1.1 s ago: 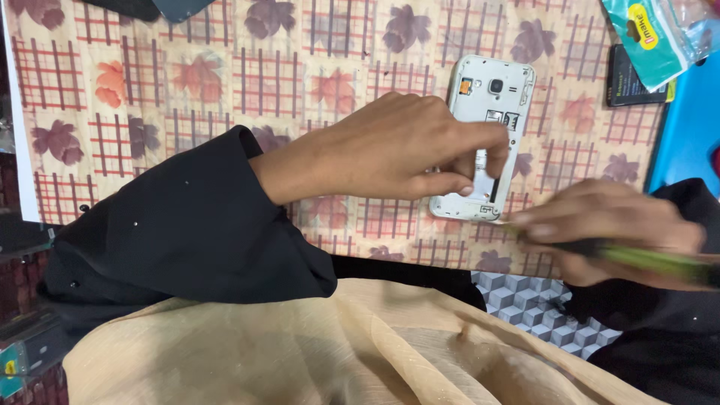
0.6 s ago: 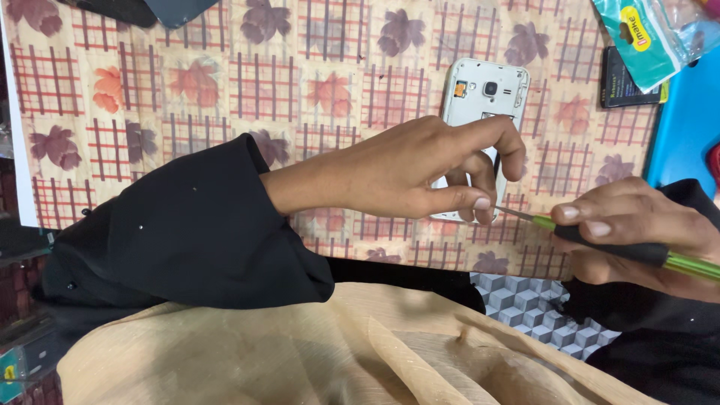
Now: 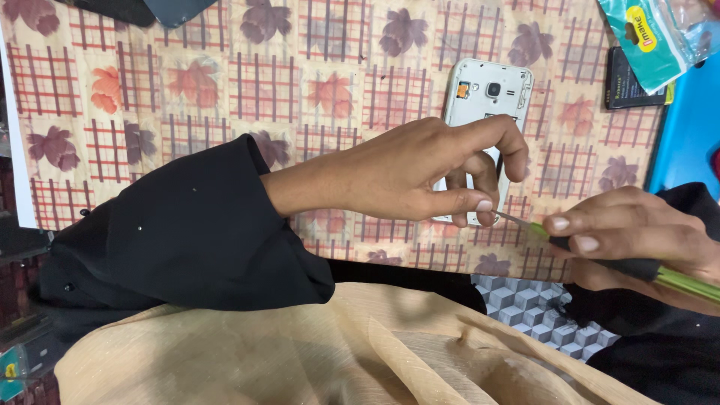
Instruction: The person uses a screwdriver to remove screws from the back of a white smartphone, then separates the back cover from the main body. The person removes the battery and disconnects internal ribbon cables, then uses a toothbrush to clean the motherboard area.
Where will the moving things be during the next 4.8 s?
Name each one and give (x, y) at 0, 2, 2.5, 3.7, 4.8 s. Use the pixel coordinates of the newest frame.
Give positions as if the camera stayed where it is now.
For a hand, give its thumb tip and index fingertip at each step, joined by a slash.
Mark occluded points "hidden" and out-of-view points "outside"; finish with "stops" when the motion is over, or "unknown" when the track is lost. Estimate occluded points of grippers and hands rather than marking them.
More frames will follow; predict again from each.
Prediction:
green and black screwdriver: (619, 260) (546, 268) (541, 274) (541, 260) (521, 241)
white smartphone: (484, 143) (482, 145) (482, 145) (484, 143) (538, 234)
left hand: (487, 202)/(507, 169) (345, 26)/(349, 21) (332, 23)/(336, 34) (445, 120)/(481, 115) (488, 149)/(511, 143)
right hand: (576, 273)/(581, 241) (583, 307)/(518, 252) (584, 307)/(507, 263) (580, 283)/(514, 236) (553, 243)/(495, 243)

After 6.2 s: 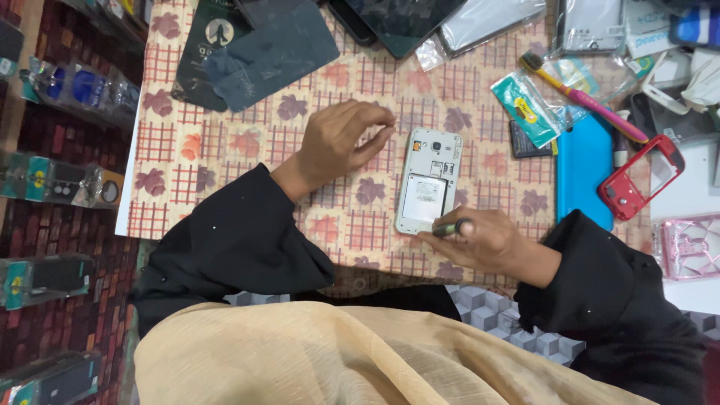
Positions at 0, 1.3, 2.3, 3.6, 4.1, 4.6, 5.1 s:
green and black screwdriver: (448, 230) (516, 213) (486, 226) (475, 222) (469, 187) (451, 182) (431, 179)
left hand: (394, 129)/(387, 119) (400, 208)/(399, 188) (410, 215)/(409, 185) (408, 215)/(407, 182) (354, 190)/(369, 184) (356, 184)/(367, 180) (361, 186)/(371, 181)
right hand: (424, 238)/(456, 213) (504, 215)/(556, 196) (482, 223)/(541, 230) (454, 217)/(523, 219) (446, 193)/(506, 190) (428, 184)/(469, 174) (425, 183)/(430, 162)

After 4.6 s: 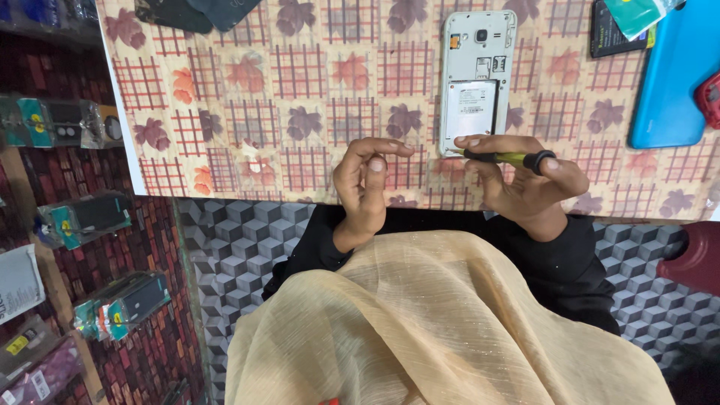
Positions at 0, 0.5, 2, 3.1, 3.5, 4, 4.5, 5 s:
green and black screwdriver: (505, 158) (478, 158) (498, 179) (511, 197) (515, 201) (645, 128) (628, 139) (609, 155)
white smartphone: (477, 84) (477, 84) (477, 84) (497, 108) (506, 102) stops
left hand: (380, 157)/(394, 149) (386, 159)/(398, 151) (442, 86)/(437, 78) (490, 89)/(505, 71) (495, 98)/(508, 78) (503, 115)/(523, 80) (501, 123)/(526, 85) (501, 125)/(526, 73)
right hand: (473, 153)/(534, 156) (468, 153)/(479, 148) (489, 186)/(512, 181) (492, 213)/(536, 216) (533, 223)/(526, 208) (564, 130)/(607, 104) (557, 150)/(594, 129) (553, 180)/(566, 142)

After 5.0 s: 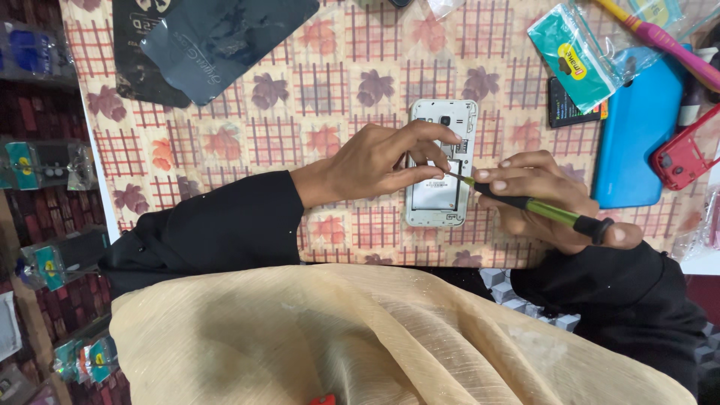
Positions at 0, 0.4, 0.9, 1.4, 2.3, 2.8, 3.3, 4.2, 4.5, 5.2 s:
green and black screwdriver: (531, 205) (566, 164) (540, 104) (516, 96) (521, 107) (524, 91) (530, 84) (536, 106) (510, 126) (501, 131)
left hand: (440, 178)/(454, 137) (435, 145)/(438, 88) (417, 113)/(421, 77) (415, 110)/(420, 74) (410, 107)/(419, 76) (409, 106)/(418, 76) (412, 109)/(418, 78) (435, 167)/(445, 92) stops
right hand: (489, 226)/(494, 194) (517, 150)/(554, 129) (506, 104)/(591, 96) (482, 105)/(545, 82) (474, 118)/(563, 101) (492, 96)/(561, 74) (492, 105)/(571, 64) (494, 111)/(581, 99) (478, 130)/(554, 123) (468, 138)/(531, 125)

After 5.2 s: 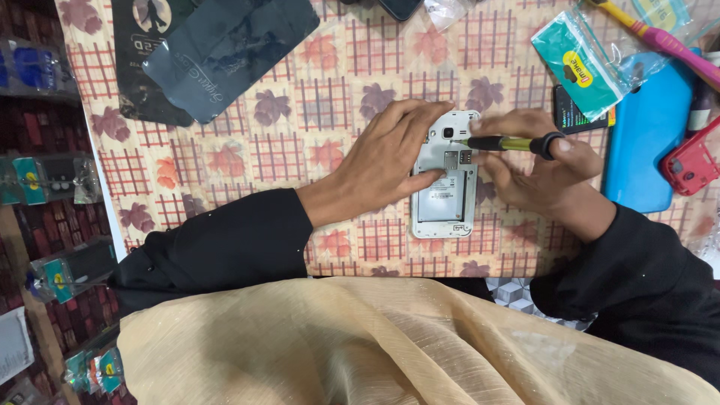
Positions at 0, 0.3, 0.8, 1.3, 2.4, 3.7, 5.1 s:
green and black screwdriver: (506, 143) (502, 140) (496, 138) (501, 130) (497, 141) (535, 109) (538, 102)
right hand: (472, 149)/(537, 139) (489, 144)/(537, 133) (480, 152)/(544, 131) (483, 160)/(551, 131) (472, 147)/(526, 134) (506, 103)/(541, 140) (490, 112)/(582, 85)

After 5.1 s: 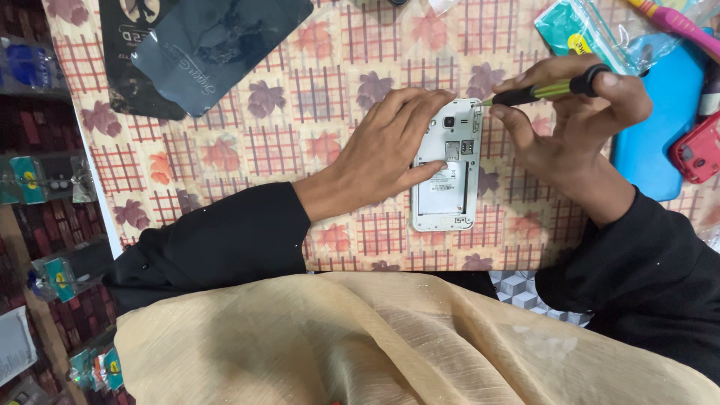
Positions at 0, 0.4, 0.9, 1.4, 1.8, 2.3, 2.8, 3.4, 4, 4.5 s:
green and black screwdriver: (540, 91) (539, 93) (534, 88) (541, 89) (546, 89) (546, 114) (524, 125) (507, 122) (518, 116) (509, 201)
white smartphone: (447, 164) (446, 164) (444, 163) (448, 162) (450, 160) (451, 161) (450, 160) (446, 163) (444, 163) (426, 136)
left hand: (442, 169)/(447, 94) (440, 170)/(446, 93) (441, 167)/(445, 90) (441, 167)/(448, 88) (443, 167)/(450, 86) (442, 168)/(447, 88) (442, 167)/(447, 86) (442, 167)/(446, 88) (439, 168)/(443, 89) (420, 136)/(430, 74)
right hand: (491, 103)/(587, 72) (506, 100)/(588, 70) (505, 96)/(584, 64) (507, 93)/(588, 62) (499, 92)/(588, 70) (502, 116)/(605, 101) (482, 126)/(568, 117) (492, 123)/(540, 102) (475, 122)/(550, 104) (485, 219)/(477, 194)

